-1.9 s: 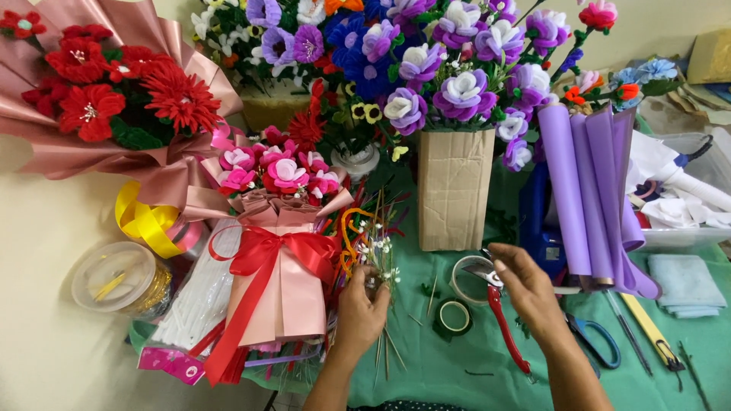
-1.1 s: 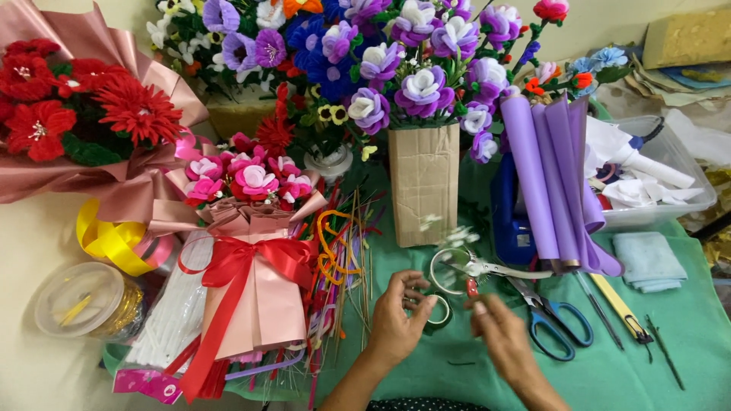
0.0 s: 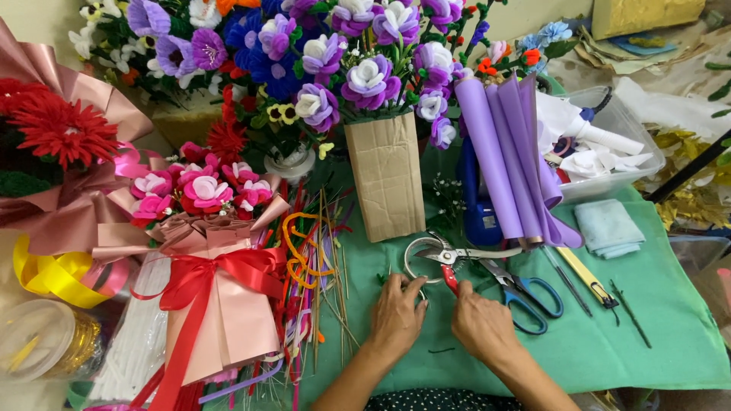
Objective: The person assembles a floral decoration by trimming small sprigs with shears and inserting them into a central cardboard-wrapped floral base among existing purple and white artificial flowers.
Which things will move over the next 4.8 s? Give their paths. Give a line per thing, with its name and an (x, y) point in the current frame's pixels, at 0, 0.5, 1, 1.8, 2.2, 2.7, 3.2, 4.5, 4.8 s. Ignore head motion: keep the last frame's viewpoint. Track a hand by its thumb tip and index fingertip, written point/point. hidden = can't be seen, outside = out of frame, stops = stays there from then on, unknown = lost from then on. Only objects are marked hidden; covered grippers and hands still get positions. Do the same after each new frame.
red-handled pruning shears: (449, 268) (504, 277) (571, 280) (581, 288) (581, 289) (497, 278) (458, 258) (451, 267) (451, 267)
white tape roll: (427, 259) (417, 263) (403, 261) (399, 265) stops
left hand: (425, 302)/(424, 277) (416, 287)/(410, 283) (446, 286)/(437, 276) (483, 291)/(480, 291) (482, 302)/(483, 295) (440, 259)/(440, 257) (404, 284)/(403, 277) (401, 308)/(402, 304) (399, 309)/(403, 304)
right hand: (464, 300)/(465, 302) (527, 319)/(539, 327) (597, 328)/(578, 331) (606, 333)/(584, 337) (607, 334)/(584, 337) (508, 317)/(521, 318) (457, 289)/(472, 288) (419, 300)/(418, 297) (432, 292)/(432, 292)

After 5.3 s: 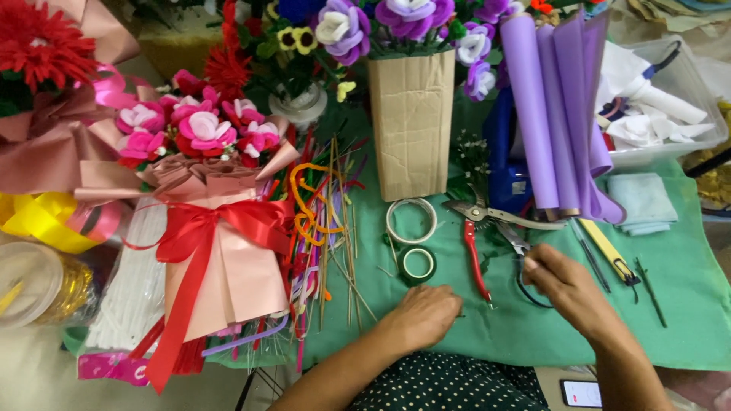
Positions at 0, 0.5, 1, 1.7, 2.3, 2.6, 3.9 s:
short dark green stem offcut: (460, 316) (456, 331) (507, 305) (582, 292) (658, 279) (658, 279) hidden
left hand: (445, 311)/(442, 324) (433, 318)/(444, 326) (508, 305)/(502, 305) (510, 281)/(504, 262) (414, 246)/(409, 242) (400, 244)/(393, 233) (515, 263)/(507, 266)
right hand: (528, 263)/(530, 279) (679, 279)/(688, 295) (609, 292)/(583, 273) (575, 281)/(555, 266) (688, 262)/(680, 246) (720, 269)/(699, 252) (661, 288)/(665, 271)

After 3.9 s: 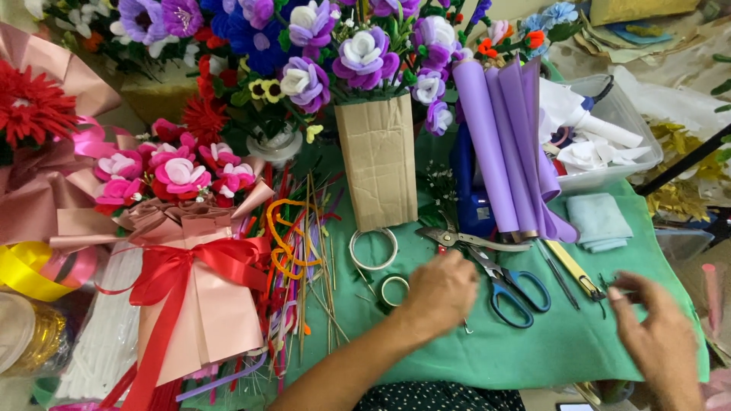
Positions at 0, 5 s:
right hand: (608, 297)/(611, 281) (483, 331)/(466, 301)

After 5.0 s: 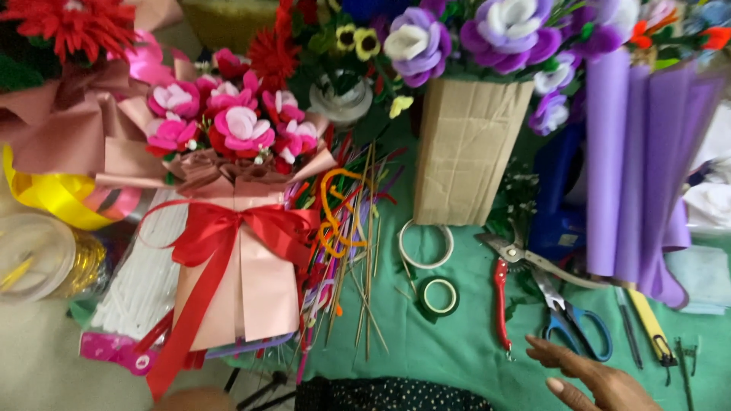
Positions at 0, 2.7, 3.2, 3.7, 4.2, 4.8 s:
cardboard-wrapped base with purple and white flowers: (474, 103) (474, 103) (474, 103) (474, 103) (490, 78) (517, 83)

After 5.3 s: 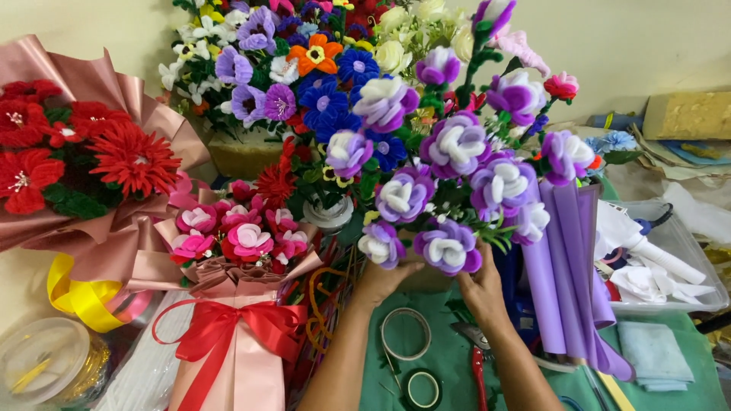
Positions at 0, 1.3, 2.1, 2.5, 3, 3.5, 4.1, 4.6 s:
cardboard-wrapped base with purple and white flowers: (445, 208) (448, 222) (434, 195) (433, 196) (437, 194) (455, 186) stops
left hand: (437, 264)/(420, 246) (434, 254)/(412, 224) (430, 249)/(396, 216) (429, 248)/(394, 214) (424, 244)/(391, 214) (424, 263)/(393, 233) outside/(502, 396) outside/(494, 395)
right hand: (453, 260)/(465, 240) (460, 265)/(470, 245) (454, 237)/(469, 215) (453, 235)/(467, 213) (490, 261)/(494, 223) (529, 365)/(526, 343) (492, 312)/(501, 291) (479, 307)/(494, 304)

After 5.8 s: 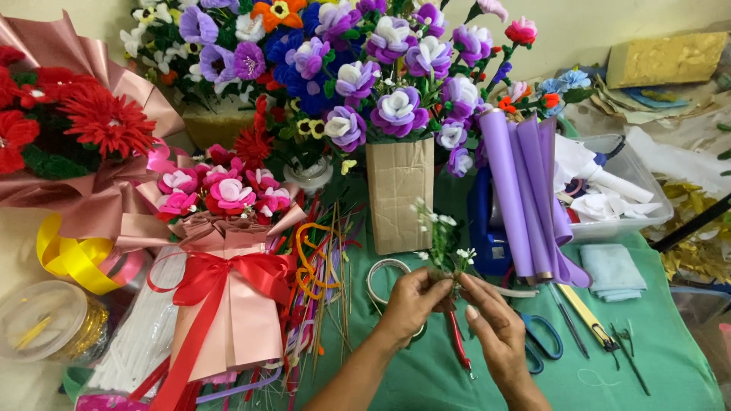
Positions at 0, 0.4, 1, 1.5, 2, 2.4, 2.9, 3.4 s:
bunch of small white flower sprigs: (442, 242) (436, 238) (449, 242) (476, 225) (471, 250) (474, 270) (469, 270) (507, 237)
cardboard-wrapped base with purple and white flowers: (400, 142) (400, 142) (400, 142) (408, 142) (404, 141) (414, 143) (407, 138) (416, 146)
left hand: (451, 284)/(454, 281) (439, 284)/(443, 281) (430, 284)/(429, 284) (400, 189)/(355, 172) (402, 183)/(386, 157) (405, 191)/(384, 160) (405, 188)/(385, 154) (410, 200)/(393, 177)
right hand: (467, 309)/(463, 276) (472, 278)/(466, 253) (436, 273)/(431, 261) (469, 252)/(465, 246) (471, 274)/(460, 256) (474, 301)/(452, 286) (472, 302)/(456, 292) (510, 285)/(522, 262)

